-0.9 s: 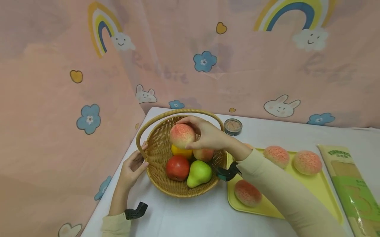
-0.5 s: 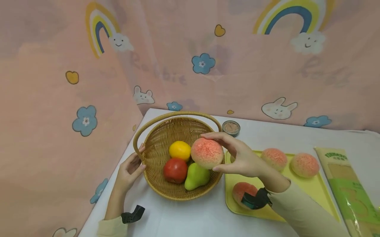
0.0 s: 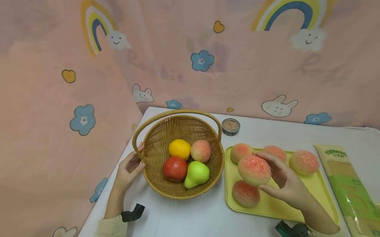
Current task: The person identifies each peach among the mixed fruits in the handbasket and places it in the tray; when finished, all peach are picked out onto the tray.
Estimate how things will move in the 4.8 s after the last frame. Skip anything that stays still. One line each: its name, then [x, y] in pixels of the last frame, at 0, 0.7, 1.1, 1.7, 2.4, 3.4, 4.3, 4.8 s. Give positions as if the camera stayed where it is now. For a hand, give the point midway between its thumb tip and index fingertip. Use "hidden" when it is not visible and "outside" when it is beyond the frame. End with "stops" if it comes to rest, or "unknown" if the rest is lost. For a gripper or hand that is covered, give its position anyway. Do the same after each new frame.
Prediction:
pink speckled peach: [254, 170] [278, 191] [281, 199] stops
right hand: [263, 169] [283, 187] [284, 192] [284, 195] [275, 179] [212, 149] [197, 145] [200, 146]

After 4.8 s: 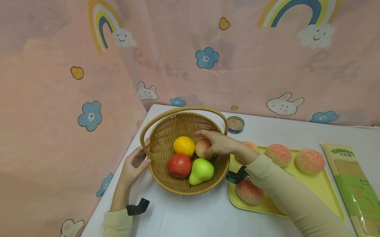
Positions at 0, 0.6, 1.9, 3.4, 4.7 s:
pink speckled peach: [204, 149] [204, 149] [200, 148] [247, 160] [321, 195]
right hand: [204, 144] [204, 144] [203, 146] [250, 157] [323, 184]

